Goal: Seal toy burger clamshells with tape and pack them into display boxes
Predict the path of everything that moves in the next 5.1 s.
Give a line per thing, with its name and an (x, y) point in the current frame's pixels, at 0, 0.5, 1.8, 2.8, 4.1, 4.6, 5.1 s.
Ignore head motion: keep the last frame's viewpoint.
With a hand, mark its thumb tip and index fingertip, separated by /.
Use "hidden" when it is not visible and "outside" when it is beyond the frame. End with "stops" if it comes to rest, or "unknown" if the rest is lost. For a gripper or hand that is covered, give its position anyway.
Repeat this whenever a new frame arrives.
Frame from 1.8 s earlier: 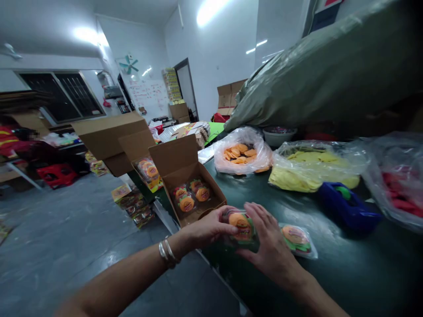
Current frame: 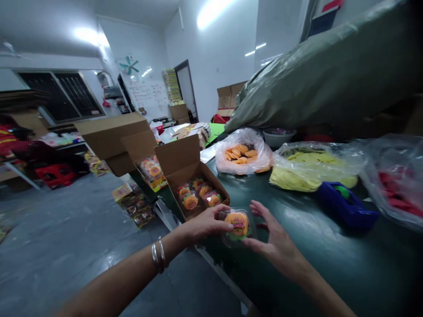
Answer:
toy burger in clear clamshell: (238, 225) (208, 190) hidden (196, 202) stops
left hand: (237, 231)/(238, 215) (208, 192)/(205, 181) unknown
right hand: (242, 237)/(246, 204) (218, 199)/(218, 199) unknown

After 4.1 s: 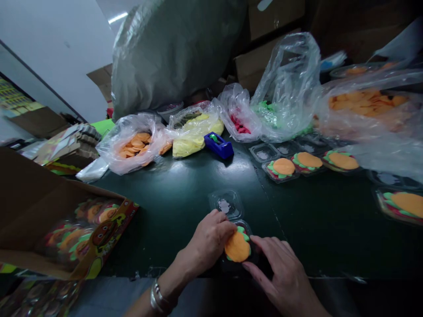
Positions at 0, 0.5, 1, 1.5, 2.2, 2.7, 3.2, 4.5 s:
toy burger in clear clamshell: (237, 245) (235, 245) (235, 245) (239, 245) (234, 241) (235, 243) (234, 246) (226, 247)
left hand: (233, 228)/(239, 233) (228, 251)/(232, 253) (221, 197)/(221, 196) (235, 268)/(244, 249) (237, 262)/(233, 226) (233, 267)/(228, 219) (220, 259)/(218, 258) (216, 233)/(218, 237)
right hand: (248, 259)/(249, 242) (257, 265)/(249, 259) (245, 258)/(250, 221) (245, 260)/(248, 220) (256, 260)/(234, 224) (254, 258)/(236, 224) (251, 262)/(237, 232) (245, 261)/(227, 246)

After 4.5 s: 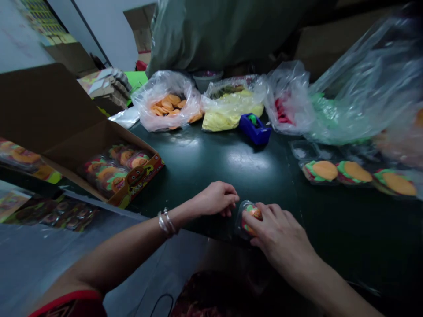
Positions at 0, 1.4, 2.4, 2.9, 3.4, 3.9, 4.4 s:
toy burger in clear clamshell: (251, 220) outside (238, 307) (259, 299) (264, 293) (293, 222) (298, 215)
left hand: (241, 207)/(241, 211) outside (242, 299)/(241, 281) (257, 286)/(251, 257) (267, 257)/(268, 256) (288, 196)/(288, 192) (283, 192)/(282, 188)
right hand: (261, 237)/(247, 220) outside (255, 302)/(257, 314) (284, 296)/outside (287, 274)/(298, 301) (321, 239)/(305, 253) (328, 230)/(315, 247)

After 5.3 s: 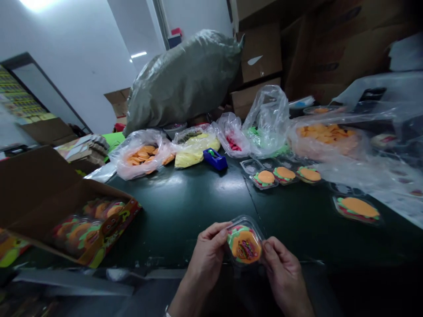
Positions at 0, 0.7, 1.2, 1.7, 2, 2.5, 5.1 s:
toy burger in clear clamshell: (245, 243) (244, 243) (249, 252) outside outside outside hidden
left hand: (230, 234)/(231, 228) (245, 221)/(251, 221) (247, 221)/(250, 227) (250, 293)/(253, 294) outside outside unknown
right hand: (263, 244)/(263, 262) (262, 234)/(269, 253) (265, 235)/(274, 260) outside outside outside (220, 158)/(222, 159)

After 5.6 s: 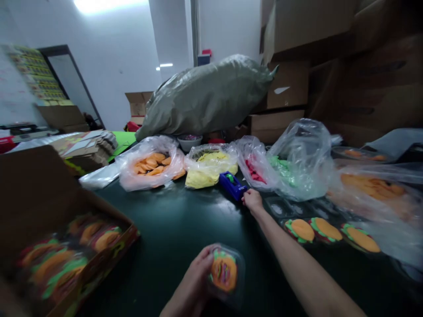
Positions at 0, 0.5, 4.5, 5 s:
toy burger in clear clamshell: (224, 272) (237, 280) (259, 271) (259, 271)
clear plastic divider tray: hidden hidden (246, 301) (114, 301)
strip of clear tape: (243, 197) (277, 315) hidden hidden
left hand: (217, 252)/(223, 247) (237, 278)/(238, 263) outside/(193, 266) outside/(34, 275)
right hand: (241, 188)/(242, 188) (280, 314)/outside outside unknown

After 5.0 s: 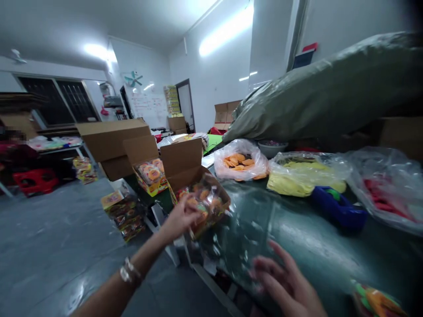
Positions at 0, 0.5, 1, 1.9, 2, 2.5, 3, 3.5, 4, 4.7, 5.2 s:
clear plastic divider tray: (231, 229) (194, 179) (196, 182) (201, 197) (200, 193) (203, 193) stops
left hand: (202, 215)/(197, 195) (174, 165)/(178, 153) (178, 170)/(184, 160) (183, 180)/(190, 175) (185, 178)/(190, 174) (194, 173)/(193, 171) (187, 174)/(187, 166) (185, 203)/(191, 194) (192, 202)/(190, 199) (194, 220)/(190, 211) (194, 219)/(187, 208)

